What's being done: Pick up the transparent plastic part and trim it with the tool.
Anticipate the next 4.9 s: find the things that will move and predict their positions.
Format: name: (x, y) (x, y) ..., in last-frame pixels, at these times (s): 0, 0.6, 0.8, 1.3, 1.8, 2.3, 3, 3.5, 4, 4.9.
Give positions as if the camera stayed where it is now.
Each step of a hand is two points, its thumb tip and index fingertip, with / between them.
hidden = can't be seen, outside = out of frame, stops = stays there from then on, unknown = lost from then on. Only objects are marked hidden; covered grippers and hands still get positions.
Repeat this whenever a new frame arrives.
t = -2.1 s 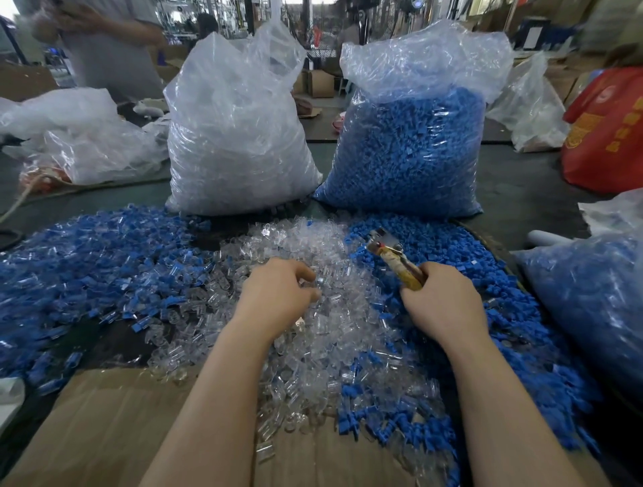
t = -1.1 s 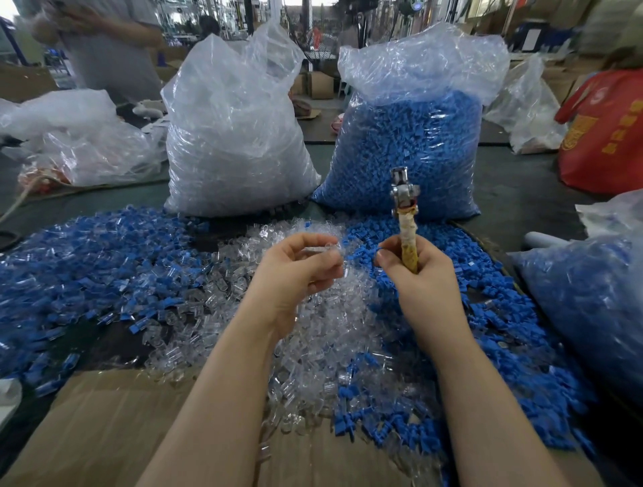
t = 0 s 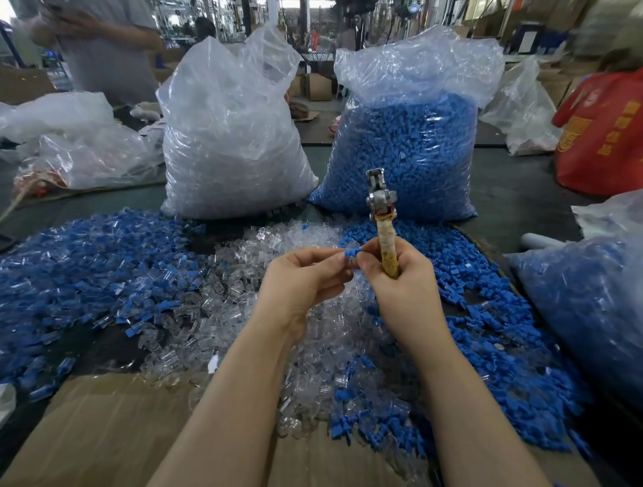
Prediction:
metal cutting pliers with yellow taped handle: (383, 224) (383, 224) (380, 227) (375, 229) (370, 230) (375, 226) (387, 222) (367, 235) (371, 256) (361, 265)
small transparent plastic part: (346, 255) (344, 249) (347, 249) (351, 250) (350, 249) (348, 247) (347, 247) (349, 254) (323, 237) (325, 235)
left hand: (346, 260)/(347, 255) (344, 254)/(341, 245) (344, 253)/(344, 247) (354, 268)/(353, 244) (352, 261)/(351, 243) (348, 259)/(346, 243) (347, 254)/(342, 242) (349, 264)/(347, 251) (328, 246)/(319, 229) (326, 246)/(317, 226)
right hand: (358, 251)/(359, 255) (360, 249)/(366, 255) (359, 252)/(367, 258) (359, 254)/(368, 260) (357, 254)/(366, 262) (354, 253)/(354, 259) (362, 250)/(361, 253) (354, 259)/(355, 259) (361, 289)/(367, 284) (365, 298)/(366, 288)

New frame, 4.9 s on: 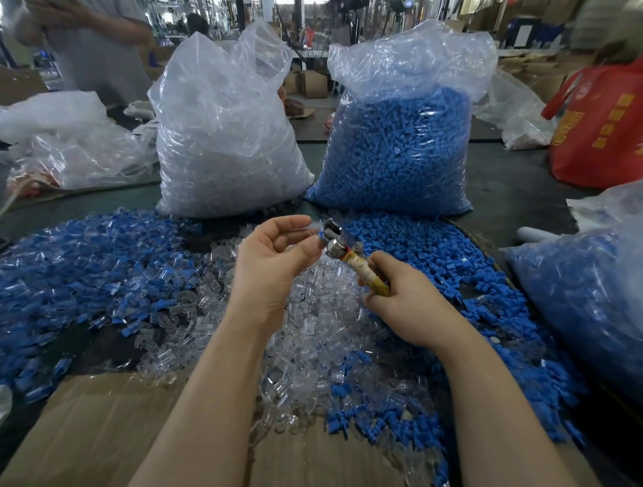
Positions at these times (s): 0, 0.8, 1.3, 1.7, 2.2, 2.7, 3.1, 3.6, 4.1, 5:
metal cutting pliers with yellow taped handle: (357, 261) (374, 253) (419, 254) (411, 270) (407, 273) (407, 246) (405, 230) (413, 212) (407, 211) (373, 221)
small transparent plastic part: (320, 231) (229, 227) hidden hidden hidden hidden hidden hidden hidden hidden
left hand: (321, 243)/(312, 222) (227, 227)/(235, 225) (146, 252)/(166, 242) (300, 292)/(298, 277) (276, 293)/(286, 278) (292, 291)/(292, 274) (298, 267)/(294, 263) (339, 252)/(328, 239) (342, 256)/(338, 237) (350, 257)/(345, 235)
right hand: (361, 293)/(362, 283) (376, 274)/(384, 266) (434, 284)/(453, 280) (429, 295)/(443, 292) (428, 299)/(437, 303) (411, 271)/(421, 275) (395, 250)/(400, 261) (377, 241)/(377, 240) (364, 239)/(366, 244) (352, 245)/(354, 250)

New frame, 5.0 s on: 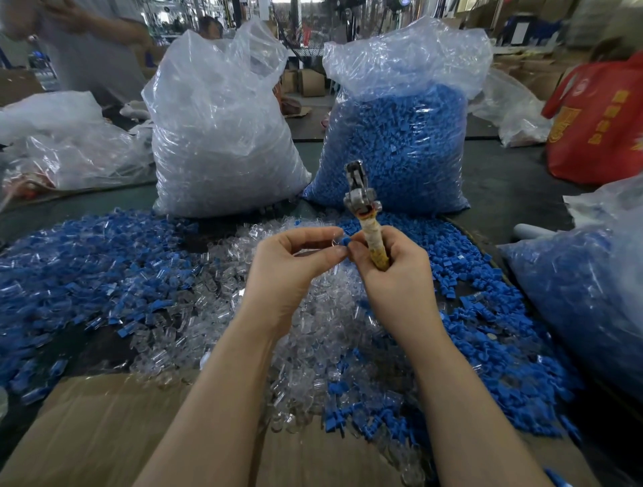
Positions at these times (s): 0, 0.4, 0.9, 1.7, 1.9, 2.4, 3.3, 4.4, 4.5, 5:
metal cutting pliers with yellow taped handle: (369, 219) (365, 221) (369, 243) (362, 232) (362, 231) (353, 256) (350, 261) (408, 270) (407, 270) (401, 258)
small transparent plastic part: (340, 240) (339, 239) (322, 230) (343, 245) (342, 243) (312, 225) (315, 230) hidden hidden hidden
left hand: (345, 255)/(341, 234) (343, 251)/(341, 233) (328, 242)/(317, 224) (342, 257)/(343, 244) (341, 254)/(340, 241) (316, 238)/(306, 218) (319, 241)/(312, 218) (247, 242)/(246, 239) (281, 264)/(281, 253) (297, 280)/(297, 276)
right hand: (348, 243)/(350, 248) (349, 244)/(349, 247) (359, 274)/(362, 274) (346, 253)/(354, 260) (347, 255)/(351, 260) (343, 284)/(353, 280) (363, 290)/(361, 279) (419, 294)/(437, 287) (418, 295)/(437, 288) (416, 282)/(423, 275)

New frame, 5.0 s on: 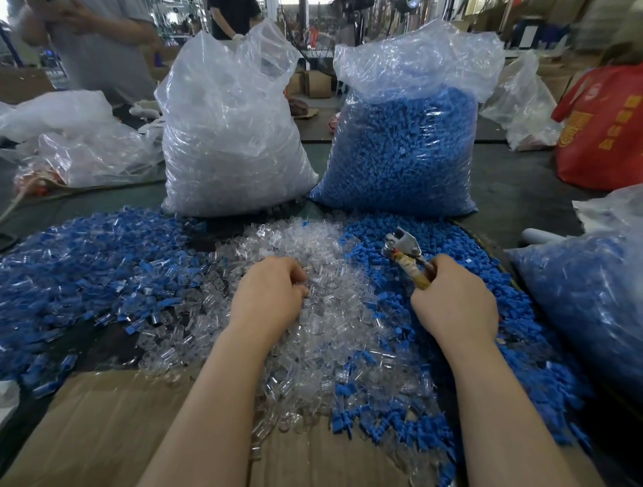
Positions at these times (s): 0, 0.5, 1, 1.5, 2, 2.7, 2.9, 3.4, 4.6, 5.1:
metal cutting pliers with yellow taped handle: (408, 261) (399, 233) (411, 219) (407, 219) (389, 224) (386, 226) (384, 226) (374, 231) (369, 263) (367, 263)
small transparent plastic part: hidden (334, 244) (343, 239) (350, 245) (348, 243) (354, 242) (353, 242) (350, 244) (334, 232) (323, 234)
left hand: (304, 281)/(304, 276) (338, 259)/(338, 234) (353, 250)/(344, 231) (361, 263)/(351, 236) (367, 256)/(356, 232) (360, 257)/(358, 240) (358, 258)/(356, 240) (352, 256)/(353, 241) (337, 247)/(331, 226) (318, 244)/(319, 227)
right hand: (423, 286)/(430, 279) (384, 258)/(388, 261) (376, 242)/(378, 241) (370, 242)/(373, 241) (361, 246)/(368, 254) (364, 246)/(369, 251) (363, 248)/(366, 250) (356, 252)/(358, 253) (375, 289)/(370, 280) (377, 289)/(376, 281)

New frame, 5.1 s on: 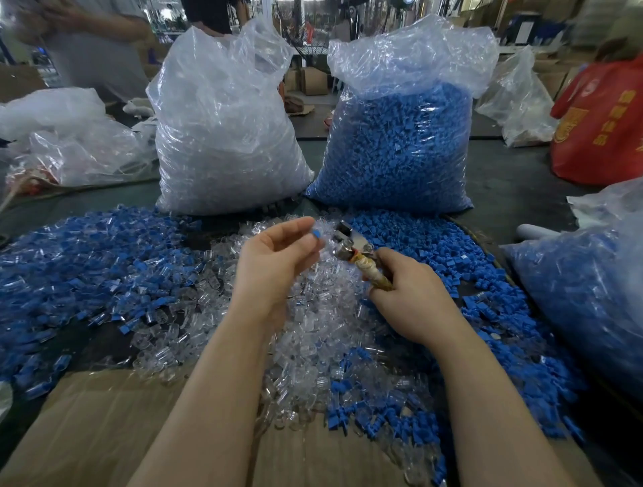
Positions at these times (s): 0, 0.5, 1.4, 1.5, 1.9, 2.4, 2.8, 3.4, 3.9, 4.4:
metal cutting pliers with yellow taped handle: (363, 260) (413, 257) (409, 270) (409, 271) (406, 250) (390, 253) (399, 227) (396, 215) (385, 220) (380, 222)
small transparent plastic part: hidden hidden hidden hidden hidden hidden (332, 243) (341, 236) (346, 233) (346, 234)
left hand: (313, 241)/(313, 224) (159, 257)/(169, 246) (305, 288)/(309, 287) (307, 290)/(308, 287) (298, 292)/(298, 284) (321, 256)/(326, 251) (328, 247)/(338, 236) (343, 248)/(349, 235) (345, 245)/(351, 234) (353, 250)/(348, 233)
right hand: (372, 286)/(371, 278) (424, 282)/(437, 281) (418, 294)/(432, 287) (417, 293)/(433, 286) (412, 275)/(421, 271) (400, 273)/(406, 271) (384, 248)/(390, 250) (362, 236)/(365, 241) (356, 239)/(360, 248) (355, 242)/(358, 250)

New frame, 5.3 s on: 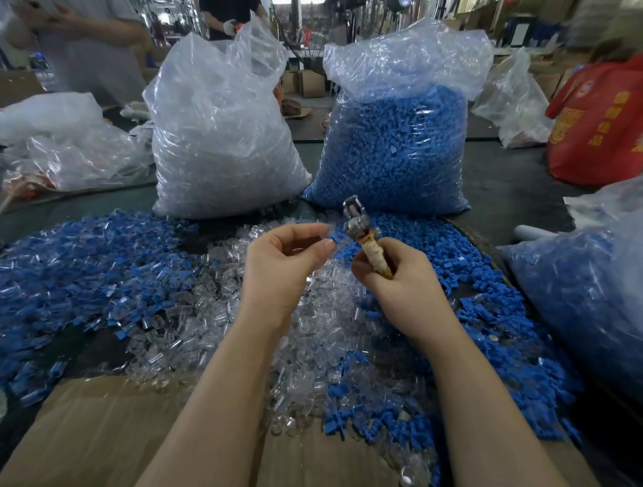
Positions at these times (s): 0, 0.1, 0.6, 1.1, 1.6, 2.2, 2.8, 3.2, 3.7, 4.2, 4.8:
metal cutting pliers with yellow taped handle: (369, 241) (373, 232) (373, 232) (372, 232) (359, 257) (358, 262) (366, 260) (409, 261) (405, 274) (403, 275) (397, 247)
small transparent plastic part: (333, 234) (339, 242) (347, 245) (344, 244) (322, 228) (323, 232) (273, 224) hidden hidden hidden hidden
left hand: (334, 245)/(329, 228) (342, 250)/(339, 234) (348, 254)/(347, 238) (346, 252)/(344, 238) (326, 241)/(317, 229) (328, 244)/(318, 227) (269, 229)/(276, 224) (151, 268)/(162, 256) (298, 269)/(302, 257) (297, 292)/(304, 276) (305, 260)/(310, 260)
right hand: (352, 263)/(359, 268) (352, 249)/(359, 259) (353, 248)/(360, 262) (352, 250)/(358, 264) (346, 285)/(355, 281) (366, 290)/(360, 287) (370, 274)/(380, 273) (424, 282)/(435, 280) (419, 297)/(431, 291) (421, 295)/(427, 292) (398, 267)/(404, 259)

